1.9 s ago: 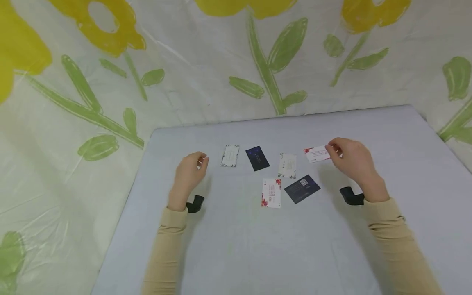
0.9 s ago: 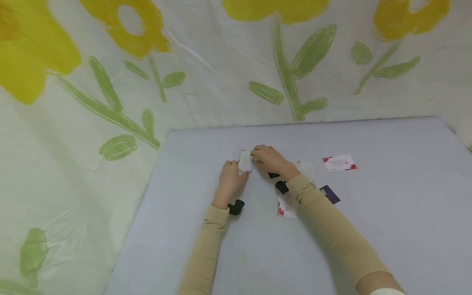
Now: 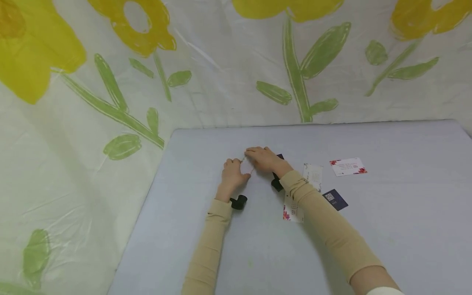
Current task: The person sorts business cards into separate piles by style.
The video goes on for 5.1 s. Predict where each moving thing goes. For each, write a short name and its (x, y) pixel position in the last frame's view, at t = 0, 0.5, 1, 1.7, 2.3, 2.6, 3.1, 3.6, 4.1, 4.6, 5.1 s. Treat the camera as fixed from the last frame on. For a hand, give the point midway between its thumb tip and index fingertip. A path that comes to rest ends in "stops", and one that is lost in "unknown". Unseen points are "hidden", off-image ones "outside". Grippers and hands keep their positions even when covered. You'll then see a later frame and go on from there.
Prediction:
white business card with green leaf border: (247, 166) (248, 170) (252, 177) (256, 185) (255, 186) (260, 188) stops
left hand: (242, 169) (239, 173) (240, 171) (241, 181) (242, 183) (256, 174) (303, 178) (311, 178) (304, 180) stops
right hand: (247, 158) (252, 162) (258, 169) (262, 179) (261, 181) (272, 167) (309, 165) (309, 173) (310, 171) (313, 172) (315, 175)

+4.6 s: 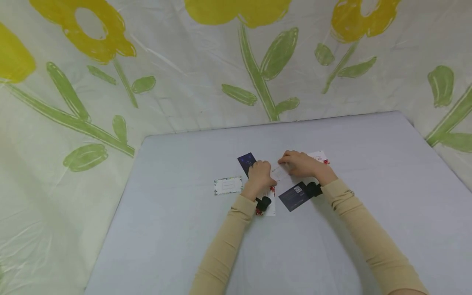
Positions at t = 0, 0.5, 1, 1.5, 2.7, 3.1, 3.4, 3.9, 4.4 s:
white business card with green leaf border: (279, 174) (280, 173) (280, 173) (277, 166) (224, 185) stops
left hand: (269, 178) (271, 177) (272, 174) (266, 160) (213, 180) (214, 181) (214, 182) (215, 180) (245, 189)
right hand: (281, 168) (283, 170) (284, 169) (281, 159) (233, 177) (234, 178) (235, 178) (235, 175) (257, 180)

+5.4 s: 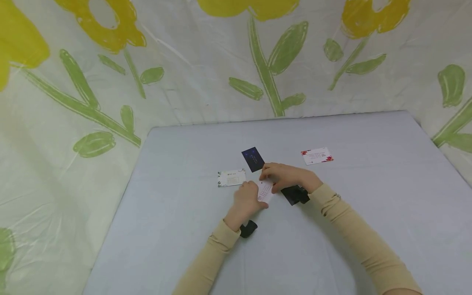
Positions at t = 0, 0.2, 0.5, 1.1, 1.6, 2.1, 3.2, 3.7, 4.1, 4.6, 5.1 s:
white business card with red flowers: (265, 191) (262, 192) (261, 193) (264, 181) (267, 179) (267, 179) stops
white business card with red flowers: (317, 156) (317, 156) (317, 156) (317, 156) (317, 156) (317, 156) (317, 156) (317, 156) (316, 156) (310, 159) (278, 166)
left hand: (258, 199) (254, 200) (252, 199) (252, 176) (254, 175) (254, 175) (278, 157) (304, 154) (305, 157) (295, 154) (265, 159)
right hand: (264, 187) (264, 188) (264, 189) (269, 174) (272, 173) (271, 174) (308, 147) (318, 151) (320, 152) (315, 151) (285, 161)

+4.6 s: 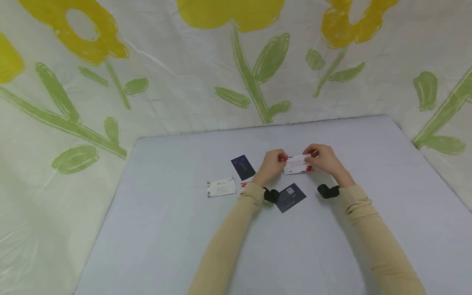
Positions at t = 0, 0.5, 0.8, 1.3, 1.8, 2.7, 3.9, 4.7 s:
white business card with red flowers: (297, 165) (266, 173) (255, 184) (254, 188) stops
dark business card with QR code: (289, 197) hidden hidden hidden hidden (291, 196) (294, 186) (291, 180)
left hand: (283, 160) (254, 166) (242, 178) (241, 184) (241, 185) (281, 199) (282, 180) (277, 177)
right hand: (302, 157) (274, 167) (263, 176) (261, 181) (260, 183) (289, 188) (295, 178) (294, 174)

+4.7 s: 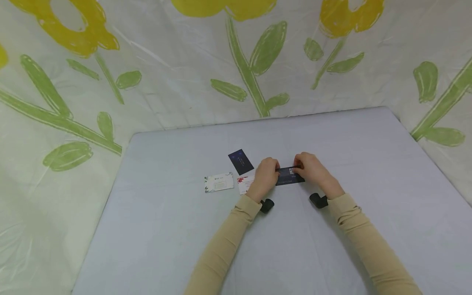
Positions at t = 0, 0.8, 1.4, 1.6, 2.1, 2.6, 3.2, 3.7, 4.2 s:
dark blue patterned business card: (240, 161) (240, 161) (241, 162) (240, 161) (241, 161) (248, 159) (271, 158) (288, 171) (289, 175)
left hand: (275, 171) (271, 164) (235, 151) (239, 155) (239, 158) (240, 156) (257, 152) (272, 166) (275, 171)
right hand: (292, 169) (288, 166) (249, 165) (242, 167) (243, 168) (254, 161) (279, 153) (295, 163) (297, 168)

